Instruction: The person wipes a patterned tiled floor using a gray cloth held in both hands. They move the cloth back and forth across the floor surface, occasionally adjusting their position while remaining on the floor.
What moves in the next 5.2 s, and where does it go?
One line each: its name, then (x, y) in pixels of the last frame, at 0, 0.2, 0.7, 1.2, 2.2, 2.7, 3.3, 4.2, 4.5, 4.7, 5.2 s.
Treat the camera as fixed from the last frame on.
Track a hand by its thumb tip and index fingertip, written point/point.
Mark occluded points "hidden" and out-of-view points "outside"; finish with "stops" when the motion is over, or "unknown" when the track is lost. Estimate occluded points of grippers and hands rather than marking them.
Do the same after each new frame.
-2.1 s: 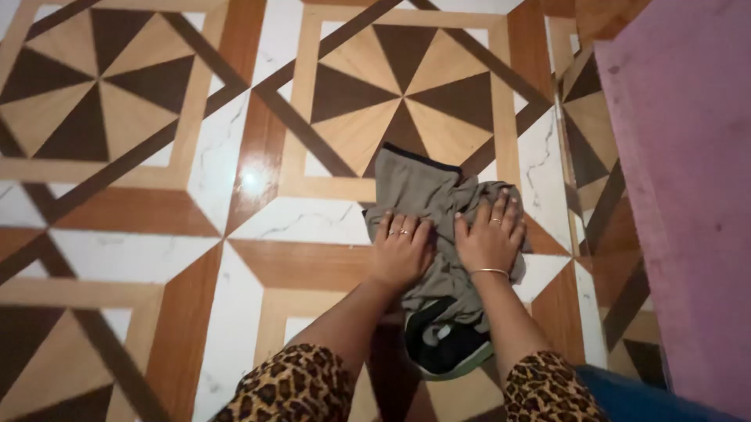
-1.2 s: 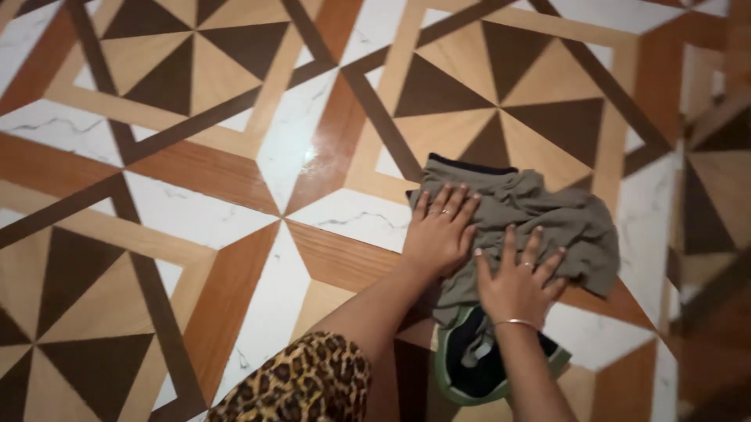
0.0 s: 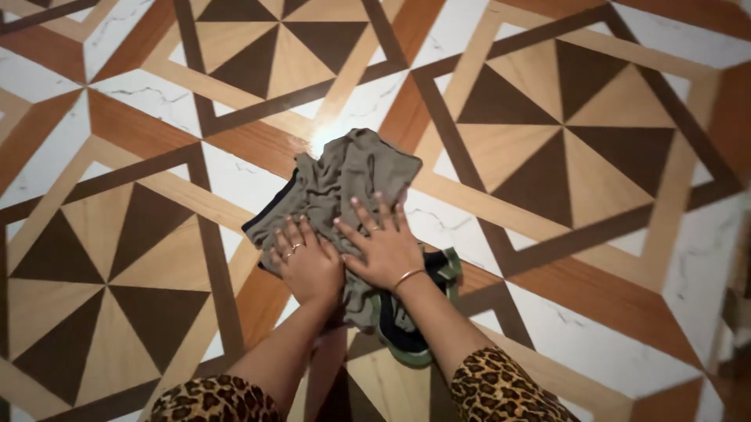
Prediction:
gray cloth with black and green trim: (346, 223) (382, 232) (540, 304) (540, 276) (343, 186) (446, 265) (597, 321) (417, 132) (368, 169) (366, 201) (533, 311)
left hand: (324, 240)/(301, 218) (372, 246)/(347, 221) (526, 297)/(523, 253) (518, 255)/(528, 225) (321, 196)/(306, 170) (434, 273)/(426, 235) (588, 309)/(600, 276) (404, 134)/(397, 102) (355, 180)/(340, 150) (360, 212)/(342, 179) (525, 327)/(522, 274)
right hand: (344, 259)/(339, 218) (392, 259)/(401, 210) (529, 317)/(578, 302) (521, 276)/(546, 248) (334, 208)/(327, 178) (440, 294)/(450, 255) (586, 329)/(617, 304) (413, 140)/(414, 108) (366, 184)/(360, 156) (368, 217)/(364, 188) (529, 338)/(555, 306)

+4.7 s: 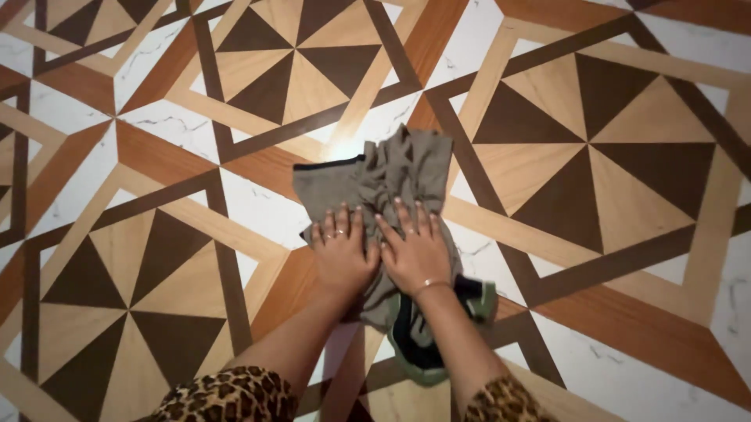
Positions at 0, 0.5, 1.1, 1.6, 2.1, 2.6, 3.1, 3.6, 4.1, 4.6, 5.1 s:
gray cloth with black and green trim: (381, 229) (560, 349) (699, 344) (613, 188) (455, 187) (464, 256) (474, 277) (298, 208) (130, 262) (224, 211) (259, 179)
left hand: (375, 240)/(357, 206) (552, 367)/(548, 308) (687, 327)/(703, 294) (585, 178)/(593, 147) (445, 197)/(432, 167) (455, 279)/(433, 244) (447, 274)/(449, 238) (269, 197)/(263, 170) (113, 266)/(94, 243) (208, 223)/(185, 200) (230, 186)/(220, 156)
right hand: (383, 245)/(379, 215) (557, 378)/(584, 344) (690, 333)/(740, 329) (592, 189)/(619, 162) (452, 201)/(451, 172) (480, 263)/(489, 215) (457, 295)/(481, 262) (279, 225)/(286, 191) (119, 289)/(107, 260) (236, 226)/(253, 207) (254, 204)/(283, 188)

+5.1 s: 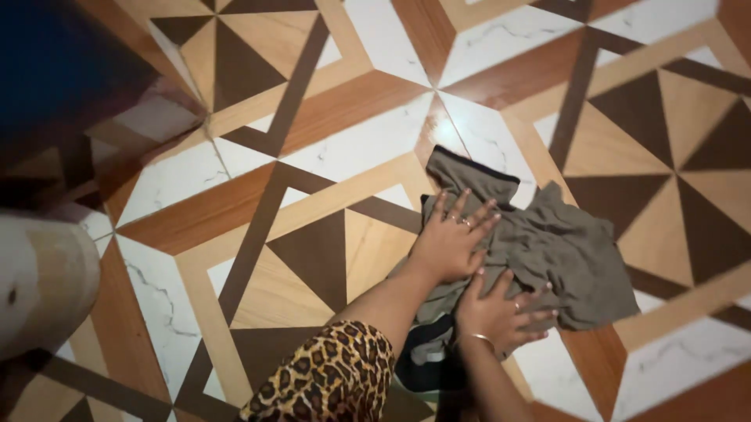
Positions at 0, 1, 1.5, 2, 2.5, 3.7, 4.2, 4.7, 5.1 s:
gray cloth with black and green trim: (510, 264) (216, 224) (232, 302) (313, 301) (291, 314) (305, 326) (290, 331) (293, 324) (288, 330)
left hand: (483, 254)/(494, 215) (201, 234)/(165, 212) (229, 323)/(186, 311) (303, 326)/(276, 295) (276, 324)/(240, 292) (228, 376)/(226, 361) (175, 374)/(157, 359) (174, 378)/(155, 361) (169, 371)/(150, 354)
right hand: (480, 273)/(510, 271) (217, 245)/(219, 213) (247, 323)/(243, 289) (331, 322)/(338, 290) (252, 286)/(245, 273) (213, 346)/(204, 339) (210, 361)/(193, 356) (221, 347)/(198, 341) (202, 373)/(178, 369)

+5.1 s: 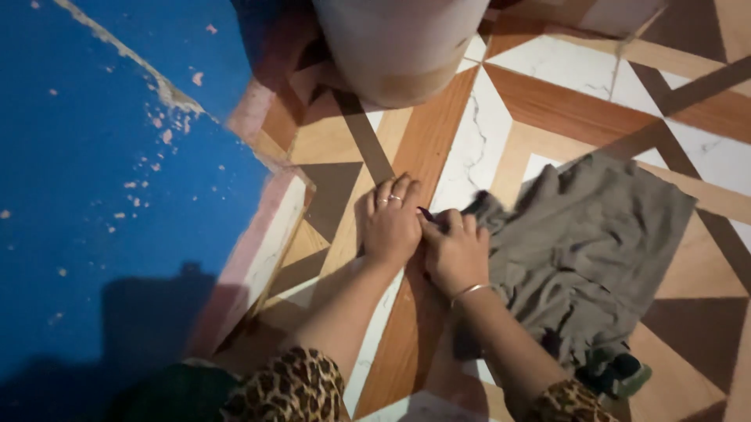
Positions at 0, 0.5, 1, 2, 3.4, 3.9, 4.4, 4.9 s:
gray cloth with black and green trim: (569, 264) (558, 268) (390, 195) (352, 275) (342, 319) (342, 325) (368, 241) (382, 269)
left hand: (416, 207)/(416, 182) (436, 206)/(424, 189) (351, 184)/(345, 159) (346, 269)/(335, 226) (342, 328)/(319, 281) (334, 329)/(327, 281) (357, 248)/(356, 205) (378, 274)/(373, 227)
right hand: (441, 231)/(424, 211) (525, 295)/(570, 268) (388, 236)/(384, 191) (344, 318)/(342, 277) (347, 379)/(331, 323) (363, 363)/(347, 316) (384, 257)/(371, 221) (408, 297)/(396, 253)

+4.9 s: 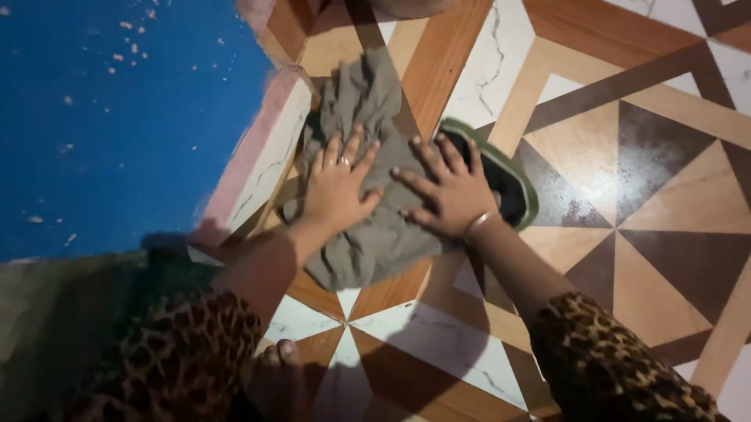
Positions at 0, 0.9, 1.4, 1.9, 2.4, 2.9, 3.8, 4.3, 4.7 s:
gray cloth with black and green trim: (381, 188) (376, 154) (390, 158) (391, 204) (496, 166) (645, 250) (442, 132) (714, 143) (717, 268)
left hand: (378, 193)/(375, 145) (386, 155)/(376, 109) (397, 162)/(387, 113) (384, 225)/(376, 169) (495, 189)/(496, 134) (612, 292)/(649, 244) (421, 141)/(416, 85) (694, 168)/(720, 105) (679, 280)/(729, 241)
right hand: (405, 216)/(397, 172) (394, 162)/(393, 117) (411, 190)/(415, 147) (413, 260)/(403, 220) (517, 197)/(533, 154) (645, 288)/(684, 261) (454, 182)/(471, 131) (705, 193)/outside (661, 305)/(726, 304)

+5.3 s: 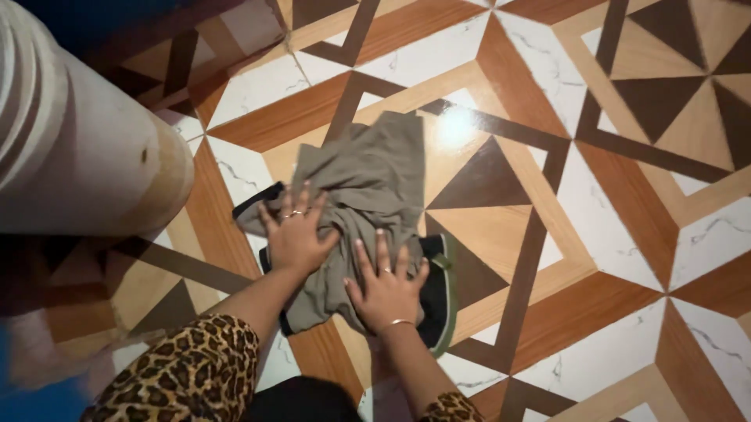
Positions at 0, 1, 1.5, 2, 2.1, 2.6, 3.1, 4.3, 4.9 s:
gray cloth with black and green trim: (349, 229) (640, 206) (711, 326) (621, 292) (583, 264) (390, 200) (285, 279) (530, 107) (688, 222)
left hand: (339, 232)/(325, 192) (644, 217)/(636, 172) (707, 342)/(716, 297) (605, 294)/(616, 255) (570, 265)/(577, 227) (379, 212)/(367, 178) (285, 294)/(255, 271) (530, 122)/(511, 86) (677, 248)/(682, 208)
right hand: (350, 279)/(361, 238) (648, 234)/(676, 210) (689, 361)/(733, 353) (598, 310)/(641, 292) (568, 285)/(607, 263) (396, 224)/(410, 187) (302, 304)/(299, 263) (546, 124)/(554, 91) (684, 266)/(716, 238)

